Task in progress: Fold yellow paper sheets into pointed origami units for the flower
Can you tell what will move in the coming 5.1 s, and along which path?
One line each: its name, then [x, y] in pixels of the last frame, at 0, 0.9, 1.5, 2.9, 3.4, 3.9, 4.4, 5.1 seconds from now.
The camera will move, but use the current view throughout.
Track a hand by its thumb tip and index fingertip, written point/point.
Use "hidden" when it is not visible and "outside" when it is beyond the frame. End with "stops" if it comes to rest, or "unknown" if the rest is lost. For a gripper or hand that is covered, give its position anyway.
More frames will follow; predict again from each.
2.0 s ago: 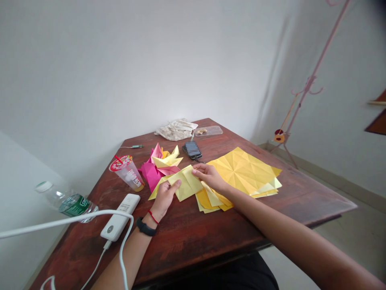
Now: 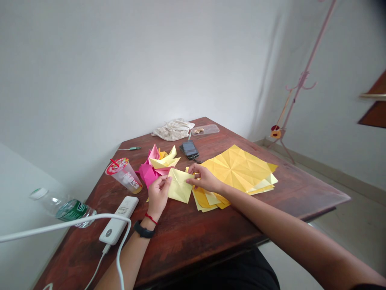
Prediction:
pale yellow folded origami paper: [180, 185] [181, 177] [184, 175] [185, 193] [183, 198] [185, 188] [186, 184] [189, 185]
left hand: [173, 179]/[173, 178] [173, 178]/[171, 173] [172, 179]/[172, 178] [175, 196]/[175, 198] [183, 205]/[184, 204] [176, 189]/[182, 191] [175, 186]/[181, 188] [183, 189]/[186, 186]
right hand: [186, 182]/[190, 175] [189, 170]/[195, 169] [192, 167]/[197, 168] [191, 183]/[196, 184] unknown

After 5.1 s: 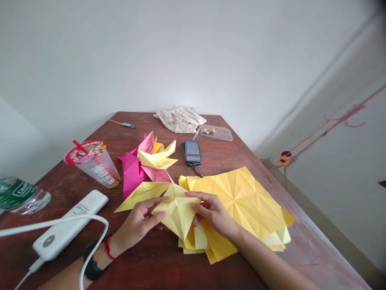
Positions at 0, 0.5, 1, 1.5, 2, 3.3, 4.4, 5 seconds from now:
pale yellow folded origami paper: [177, 209] [176, 216] [176, 217] [178, 211] [175, 213] [177, 221] [174, 208] [176, 213]
left hand: [167, 216]/[173, 206] [172, 218]/[174, 212] [159, 226]/[171, 220] [169, 223]/[171, 215] [170, 221]/[169, 212] [172, 234]/[178, 231] [165, 219]/[167, 206] [167, 223]/[171, 214]
right hand: [191, 205]/[184, 199] [186, 215]/[180, 213] [192, 216]/[184, 218] [184, 220]/[183, 203] [183, 221]/[186, 188] [188, 221]/[186, 224] [184, 218]/[185, 205] [186, 221]/[184, 210]

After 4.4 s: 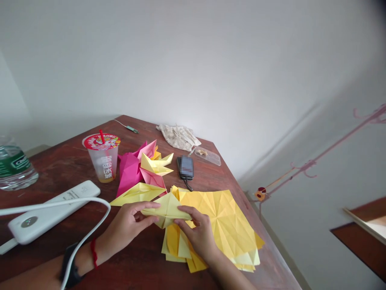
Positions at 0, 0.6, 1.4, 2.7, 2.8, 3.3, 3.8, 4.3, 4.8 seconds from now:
pale yellow folded origami paper: [167, 210] [167, 215] [166, 219] [163, 245] [163, 245] [162, 247] [163, 237] [169, 232] [173, 239]
left hand: [158, 218]/[161, 207] [159, 222]/[163, 215] [161, 226]/[163, 223] [166, 238]/[168, 246] [167, 239]/[168, 246] [166, 240]/[162, 250] [165, 231]/[161, 237] [166, 236]/[165, 235] [167, 240]/[165, 247]
right hand: [174, 221]/[176, 211] [175, 224]/[175, 215] [176, 223]/[178, 218] [170, 231]/[168, 232] [171, 230]/[168, 230] [171, 228]/[167, 219] [175, 218]/[171, 223] [183, 212]/[181, 219] [172, 232]/[176, 244]

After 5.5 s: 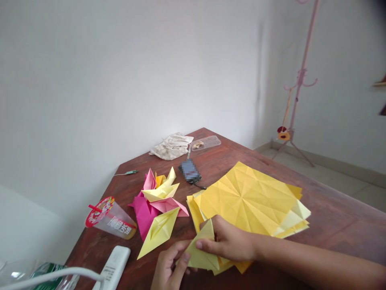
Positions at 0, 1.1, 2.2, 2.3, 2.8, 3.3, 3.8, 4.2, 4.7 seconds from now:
pale yellow folded origami paper: [203, 249] [201, 260] [200, 260] [200, 260] [194, 261] [184, 247] [189, 241] [192, 244] [192, 249]
left hand: [189, 254]/[196, 242] [194, 258]/[198, 251] [190, 263]/[189, 246] [190, 264]/[189, 245] [195, 264]/[194, 251] [177, 246]/[178, 227] [183, 255]/[183, 227] [183, 262]/[184, 233] [188, 258]/[189, 243]
right hand: [198, 249]/[200, 254] [195, 248]/[187, 244] [195, 261]/[183, 228] [193, 255]/[183, 228] [192, 255]/[181, 234] [197, 262]/[186, 221] [195, 237]/[186, 227] [198, 233]/[187, 229] [200, 235]/[188, 236]

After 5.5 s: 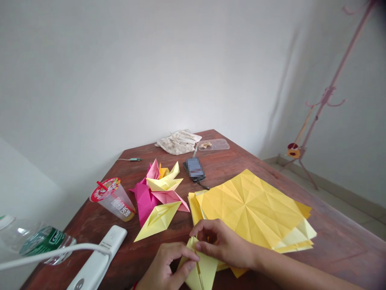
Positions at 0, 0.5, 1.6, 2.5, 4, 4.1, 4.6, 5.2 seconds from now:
left hand: [193, 265]/[197, 262] [190, 263]/[194, 256] [191, 260]/[196, 253] [189, 256]/[192, 234] [187, 246]/[192, 232] [188, 246]/[195, 242] [191, 256]/[200, 248] [189, 254]/[198, 256]

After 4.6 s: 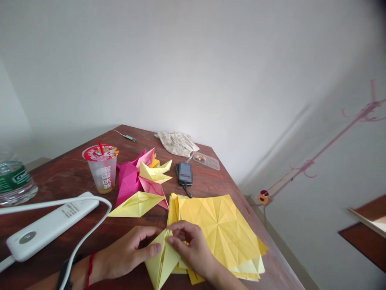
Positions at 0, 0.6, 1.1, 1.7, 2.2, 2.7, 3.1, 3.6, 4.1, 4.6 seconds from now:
pale yellow folded origami paper: [162, 258] [162, 258] [164, 248] [163, 211] [168, 213] [161, 217] [161, 219] [160, 221] [152, 218] [150, 218]
left hand: [166, 247]/[172, 244] [165, 245]/[169, 251] [163, 232]/[166, 235] [144, 201]/[151, 196] [156, 222]/[156, 199] [152, 236]/[157, 199] [150, 238]/[161, 198] [153, 244]/[168, 207] [151, 222]/[158, 204] [153, 209]/[156, 210]
right hand: [168, 239]/[167, 233] [168, 239]/[166, 233] [175, 229]/[175, 224] [194, 211]/[195, 214] [190, 214]/[191, 217] [183, 222]/[186, 225] [183, 224]/[187, 227] [183, 228]/[187, 230] [177, 233]/[180, 233] [173, 238]/[174, 236]

